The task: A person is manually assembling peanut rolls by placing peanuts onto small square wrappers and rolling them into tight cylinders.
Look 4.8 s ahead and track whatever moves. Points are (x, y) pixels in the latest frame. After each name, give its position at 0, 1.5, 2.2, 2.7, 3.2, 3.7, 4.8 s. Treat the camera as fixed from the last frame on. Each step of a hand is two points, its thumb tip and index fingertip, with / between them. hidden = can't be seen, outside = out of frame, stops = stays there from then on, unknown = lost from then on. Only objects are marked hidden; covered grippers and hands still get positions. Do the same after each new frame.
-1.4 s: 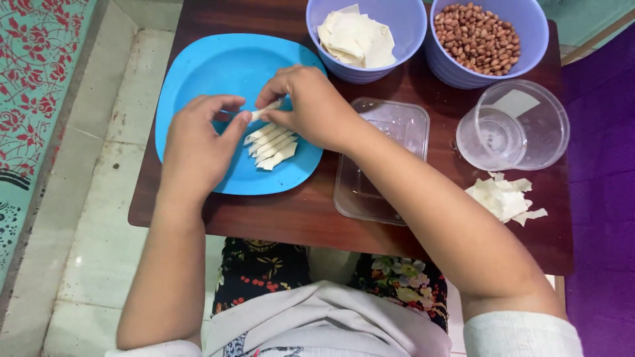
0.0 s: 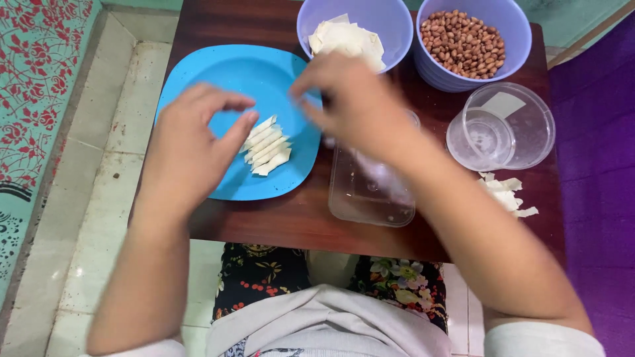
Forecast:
small square white wrapper: hidden (347, 32) (350, 25) (384, 133) (378, 169) (376, 173) (389, 174)
left hand: (250, 119)/(247, 106) (333, 43)/(332, 34) (344, 30)/(340, 9) (369, 136)/(370, 127) (365, 181)/(369, 174) (376, 189)/(368, 176) (387, 193)/(388, 181)
right hand: (302, 107)/(296, 99) (363, 49)/(364, 35) (360, 31)/(364, 25) (412, 146)/(402, 132) (399, 183)/(386, 175) (385, 189)/(391, 181) (428, 173)/(427, 156)

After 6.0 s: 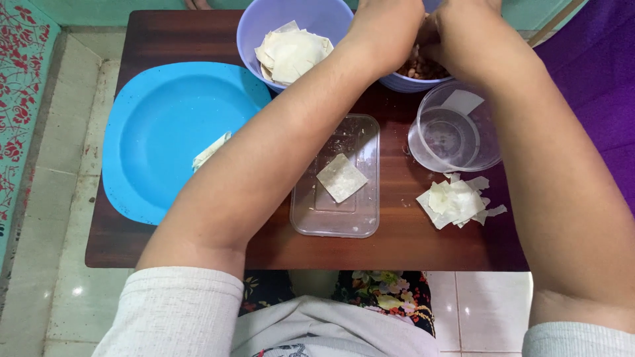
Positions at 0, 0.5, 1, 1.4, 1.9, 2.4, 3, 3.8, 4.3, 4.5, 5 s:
left hand: (419, 36)/(417, 28) (418, 76)/(403, 68) (337, 174)/(337, 173) (332, 178)/(333, 177) (326, 178)/(325, 178) (323, 186)/(325, 181) (325, 191)/(325, 183) (324, 186)/(325, 186) (324, 183)/(327, 182) (328, 185)/(334, 183) (323, 193)/(334, 187)
right hand: (433, 54)/(420, 47) (442, 87)/(428, 55) (343, 173)/(337, 166) (345, 181)/(337, 176) (346, 183)/(337, 176) (339, 186)/(337, 178) (339, 189)/(335, 178) (343, 186)/(339, 180) (340, 199)/(340, 183) (347, 200)/(346, 187) (349, 196)/(348, 192)

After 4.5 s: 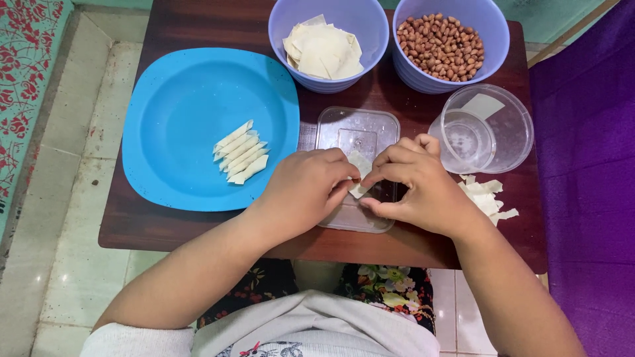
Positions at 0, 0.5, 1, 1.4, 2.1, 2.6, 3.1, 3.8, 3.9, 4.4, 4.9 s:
right hand: (366, 199)/(366, 186) (368, 195)/(367, 191) (366, 181)/(369, 178) (366, 176)/(369, 175) (365, 175)/(368, 173) (364, 176)/(366, 172) (361, 183)/(362, 174) stops

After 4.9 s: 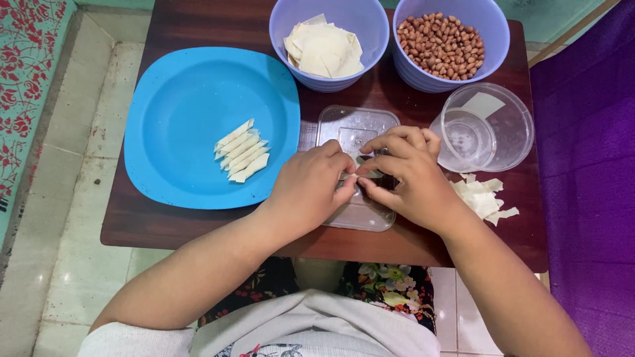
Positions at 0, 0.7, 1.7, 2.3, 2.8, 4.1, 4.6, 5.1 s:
right hand: (363, 181)/(363, 175) (362, 180)/(361, 168) (465, 113)/(473, 121) (417, 131)/(457, 139) (450, 139)/(443, 125) (382, 182)/(358, 168) (381, 177)/(361, 161) (375, 177)/(370, 167)

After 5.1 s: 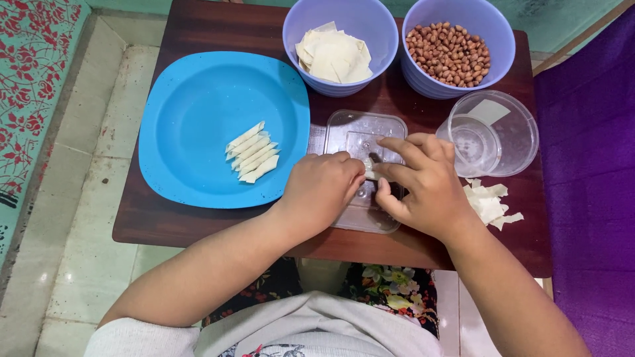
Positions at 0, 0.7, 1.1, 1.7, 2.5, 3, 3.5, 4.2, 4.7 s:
left hand: (358, 176)/(358, 173) (357, 174)/(358, 171) (357, 173)/(355, 171) (359, 171)/(359, 166) (362, 171)/(359, 160) (362, 170)/(359, 160) (362, 166)/(360, 158) (370, 169)/(364, 163) (373, 166)/(369, 165)
right hand: (381, 179)/(376, 169) (370, 181)/(366, 164) (371, 176)/(369, 169) (371, 175)/(369, 165) (373, 173)/(371, 165) (372, 171)/(373, 165) (373, 168)/(372, 162) (376, 170)/(372, 152) (374, 164)/(374, 156)

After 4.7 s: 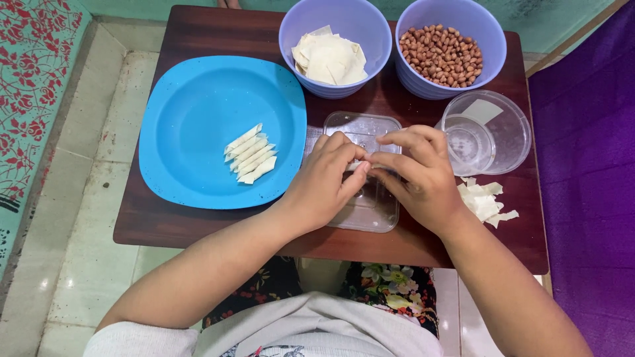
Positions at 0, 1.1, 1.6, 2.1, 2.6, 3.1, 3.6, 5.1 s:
left hand: (368, 165)/(365, 164) (369, 168)/(368, 166) (368, 168)/(370, 160) (372, 168)/(374, 154) (371, 166)/(374, 156) (373, 167)/(377, 158) (373, 165)/(375, 158) (372, 167)/(373, 162)
right hand: (370, 163)/(370, 155) (369, 165)/(372, 158) (370, 164)/(378, 139) (373, 161)/(376, 148) (372, 162)/(384, 133) (375, 162)/(376, 153) (373, 162)/(381, 142) (374, 163)/(376, 155)

